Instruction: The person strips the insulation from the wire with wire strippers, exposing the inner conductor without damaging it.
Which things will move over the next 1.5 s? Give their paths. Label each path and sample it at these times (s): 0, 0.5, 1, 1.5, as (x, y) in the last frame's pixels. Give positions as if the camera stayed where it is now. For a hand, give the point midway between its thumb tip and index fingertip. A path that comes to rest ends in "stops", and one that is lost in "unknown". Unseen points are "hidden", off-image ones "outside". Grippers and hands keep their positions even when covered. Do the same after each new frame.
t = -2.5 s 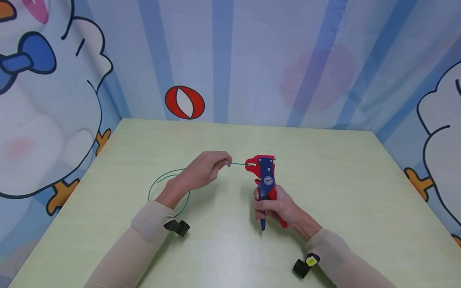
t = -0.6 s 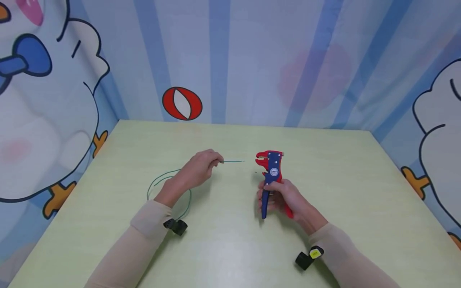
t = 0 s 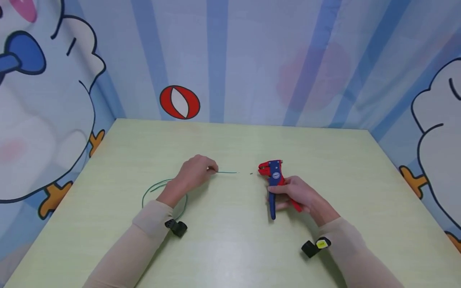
thin green wire: (173, 179) (172, 180) (172, 179) (162, 181)
left hand: (218, 170) (217, 174) (217, 174) (213, 161)
right hand: (265, 185) (275, 182) (273, 189) (280, 164)

